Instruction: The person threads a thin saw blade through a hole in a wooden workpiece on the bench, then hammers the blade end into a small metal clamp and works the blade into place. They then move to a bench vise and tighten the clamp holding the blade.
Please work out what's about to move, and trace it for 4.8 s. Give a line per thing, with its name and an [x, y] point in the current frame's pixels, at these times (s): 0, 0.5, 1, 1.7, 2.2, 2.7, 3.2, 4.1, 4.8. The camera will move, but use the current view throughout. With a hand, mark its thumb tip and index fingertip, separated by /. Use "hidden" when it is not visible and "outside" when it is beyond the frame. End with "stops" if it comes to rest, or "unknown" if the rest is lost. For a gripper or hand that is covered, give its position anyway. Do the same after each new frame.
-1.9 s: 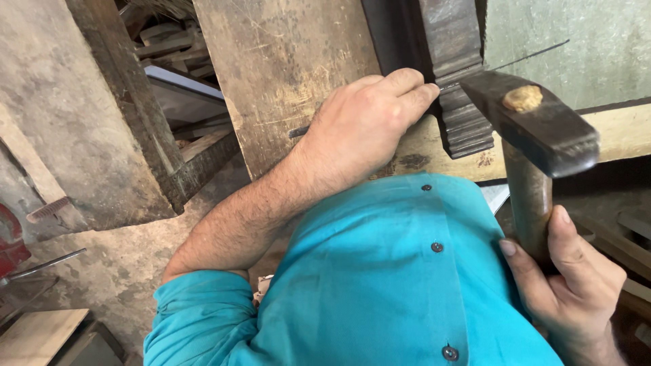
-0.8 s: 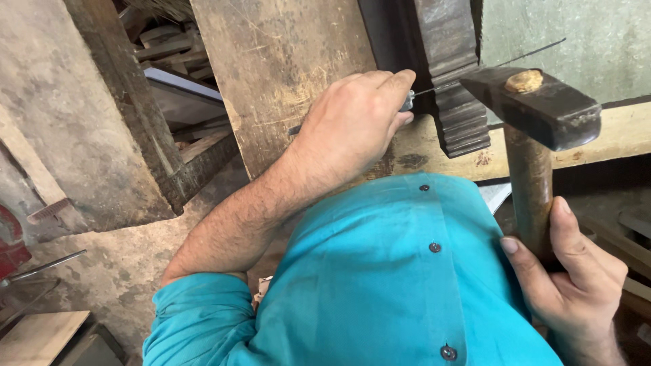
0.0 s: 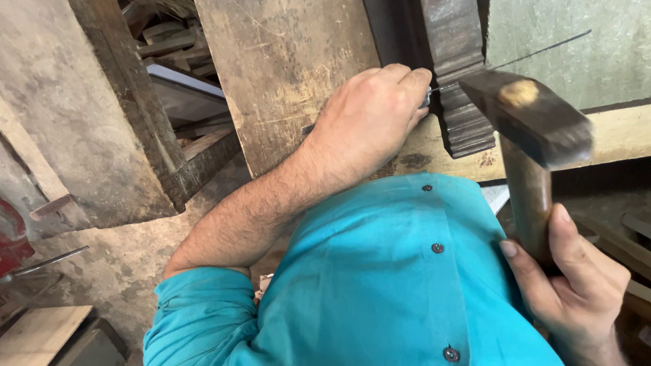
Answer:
wooden-handled hammer: [526, 165] [510, 158] [523, 165] [525, 159] [502, 160] [512, 167] [507, 155] [520, 162] [513, 164]
small metal clamp with handle: [426, 98] [427, 98] [427, 99] [430, 96] [431, 94] [434, 95] [434, 92] [381, 110] [382, 110]
thin saw blade: [510, 62] [511, 62] [510, 61] [514, 59] [519, 56] [519, 54] [520, 54] [505, 66] [504, 62]
left hand: [423, 119]/[418, 88] [422, 117]/[420, 84] [422, 114]/[419, 88] [427, 116]/[415, 92] [430, 115]/[419, 90] [430, 112]/[418, 90] [430, 111]/[421, 88] [434, 75]/[420, 97] [435, 74]/[422, 97]
right hand: [507, 241]/[555, 197] [503, 241]/[548, 194] [506, 238]/[554, 193] [510, 243]/[562, 197] [500, 239]/[540, 193] [500, 241]/[543, 195] [502, 238]/[542, 192] [504, 241]/[551, 196] [499, 235]/[545, 195]

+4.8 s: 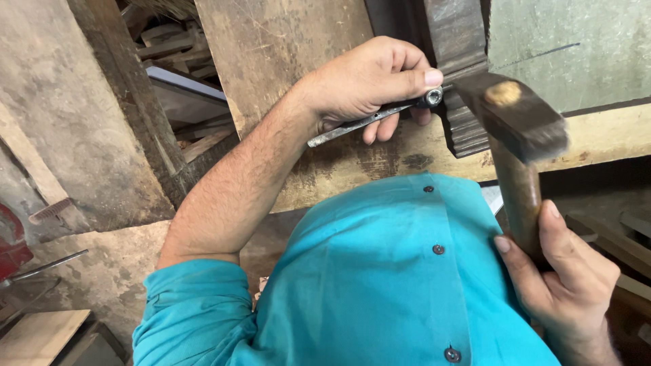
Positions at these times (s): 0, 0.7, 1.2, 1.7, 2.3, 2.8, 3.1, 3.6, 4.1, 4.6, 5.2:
wooden-handled hammer: [515, 166] [517, 169] [526, 161] [524, 170] [520, 164] [513, 156] [527, 159] [530, 166] [517, 156] [513, 156] [533, 161]
small metal clamp with handle: [384, 113] [383, 112] [375, 114] [373, 116] [372, 115] [372, 115] [366, 121] [367, 123] [365, 123] [363, 124] [359, 128]
thin saw blade: [507, 65] [507, 63] [500, 68] [495, 68] [496, 65] [495, 64] [485, 72] [485, 72] [484, 71] [481, 73] [471, 76]
left hand: [437, 77]/[424, 100] [436, 75]/[423, 98] [427, 80]/[428, 97] [422, 78]/[431, 89] [422, 78]/[431, 89] [422, 80]/[432, 88] [415, 84]/[429, 84] [415, 85]/[434, 83] [414, 86]/[433, 84] [412, 85]/[429, 83] [405, 92]/[434, 87]
right hand: [502, 237]/[548, 197] [500, 238]/[544, 197] [509, 241]/[557, 196] [505, 235]/[552, 192] [504, 234]/[551, 191] [503, 233]/[548, 191] [510, 239]/[559, 196] [509, 237]/[561, 193] [505, 237]/[552, 194] [503, 236]/[549, 194] [510, 240]/[561, 195]

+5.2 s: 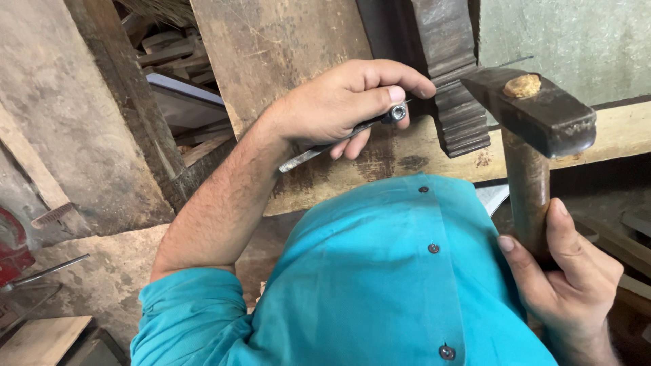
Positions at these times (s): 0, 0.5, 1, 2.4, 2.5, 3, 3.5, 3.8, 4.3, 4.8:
wooden-handled hammer: [526, 161] [512, 154] [520, 165] [521, 165] [513, 154] [523, 166] [530, 155] [525, 166] [509, 158] [513, 172]
small metal clamp with handle: [354, 130] [354, 132] [353, 130] [352, 138] [353, 137] [350, 138] [341, 142] [337, 146] stops
thin saw blade: [462, 78] [459, 79] [458, 79] [451, 84] [450, 84] [449, 86] [442, 90] [437, 92] [434, 95] [433, 98]
left hand: [399, 95]/[427, 90] [398, 93]/[428, 89] [397, 93]/[425, 88] [386, 102]/[414, 93] [386, 105]/[414, 96] [384, 102]/[413, 96] [374, 106]/[402, 102] [369, 111]/[397, 106] [369, 115]/[397, 107] [366, 119]/[394, 110]
right hand: [505, 238]/[553, 193] [501, 234]/[543, 191] [500, 232]/[547, 191] [502, 233]/[551, 194] [502, 235]/[547, 191] [501, 234]/[548, 195] [505, 239]/[558, 194] [505, 240]/[553, 197] [499, 237]/[542, 194] [494, 236]/[539, 200]

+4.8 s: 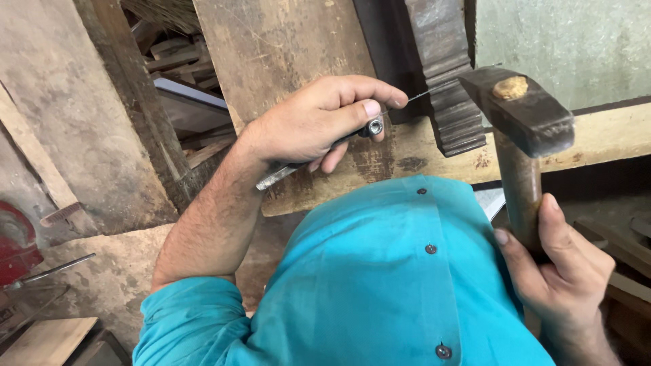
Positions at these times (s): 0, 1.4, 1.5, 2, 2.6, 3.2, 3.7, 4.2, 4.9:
wooden-handled hammer: [519, 161] [517, 156] [515, 159] [594, 110] [573, 30] [573, 30] [573, 30] [573, 30] [573, 50]
small metal clamp with handle: [341, 141] [327, 150] [327, 151] [329, 166] [392, 151] [426, 178] [430, 173] [406, 163] [333, 146]
thin saw blade: [438, 87] [420, 97] [419, 97] [418, 99] [480, 78] [572, 115] [582, 127] [500, 98] [418, 63]
left hand: [372, 109]/[399, 101] [357, 118]/[387, 112] [356, 119]/[385, 111] [351, 134]/[377, 101] [392, 144]/[410, 101] [428, 173]/[445, 135] [434, 171]/[448, 131] [404, 156]/[413, 118] [353, 113]/[369, 108]
right hand: [501, 228]/[546, 190] [501, 233]/[548, 192] [499, 232]/[545, 192] [543, 200]/[614, 156] [510, 112]/[537, 75] [487, 152]/[496, 152] [571, 145]/[584, 133] [523, 98]/[538, 70] [537, 137]/[553, 64]

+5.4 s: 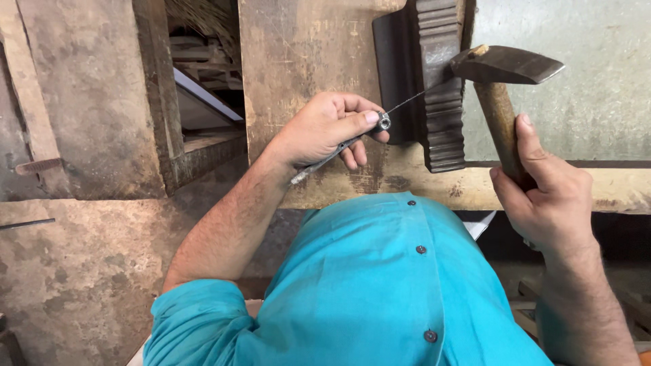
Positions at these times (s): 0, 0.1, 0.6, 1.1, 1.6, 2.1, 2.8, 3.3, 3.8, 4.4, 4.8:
wooden-handled hammer: [498, 114] [496, 114] [491, 118] [489, 119] [482, 120] [475, 123] [562, 104] [505, 72] stops
small metal clamp with handle: [345, 145] [345, 144] [350, 141] [363, 132] [372, 124] [377, 120] [387, 102] [413, 128] [437, 155] [434, 181] [430, 200]
thin saw blade: [430, 88] [430, 89] [432, 89] [438, 86] [494, 60] [493, 63] [479, 36] [518, 74] [554, 124] [548, 170] [550, 206]
left hand: [374, 114]/[382, 120] [373, 114]/[382, 119] [379, 110]/[387, 118] [391, 103]/[399, 113] [403, 94]/[409, 106] [409, 90]/[415, 104] [392, 89]/[408, 89] [407, 125]/[425, 106] [434, 160]/[449, 138] [429, 187]/[445, 160] [424, 208]/[443, 182]
right hand: [495, 169]/[522, 115] [494, 168]/[521, 114] [492, 174]/[515, 118] [490, 178]/[511, 122] [486, 180]/[503, 124] [483, 181]/[499, 125] [519, 165]/[552, 116] [486, 110]/[500, 86] [468, 144]/[474, 138] [559, 176]/[563, 168] [516, 207]/[516, 203]

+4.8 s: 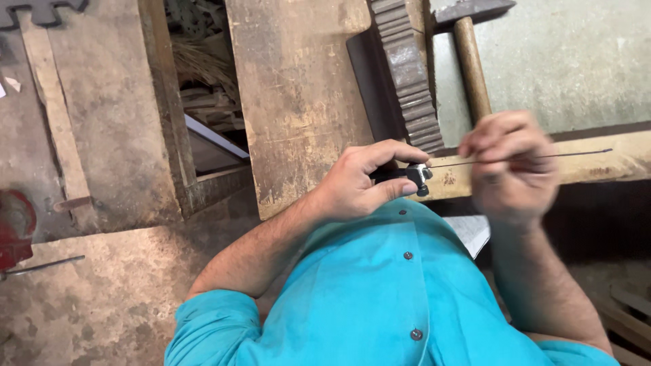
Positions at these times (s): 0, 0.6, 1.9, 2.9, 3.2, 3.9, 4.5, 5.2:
small metal clamp with handle: [415, 177] [423, 233] [153, 327] outside outside outside outside outside
thin saw blade: [520, 159] [538, 244] [157, 311] outside outside outside outside outside
left hand: [411, 186]/[423, 158] [418, 244]/[433, 218] [152, 330]/[156, 316] outside outside outside outside outside
right hand: [488, 164]/[491, 163] [447, 237]/[455, 229] [153, 289]/[164, 291] outside outside outside outside outside

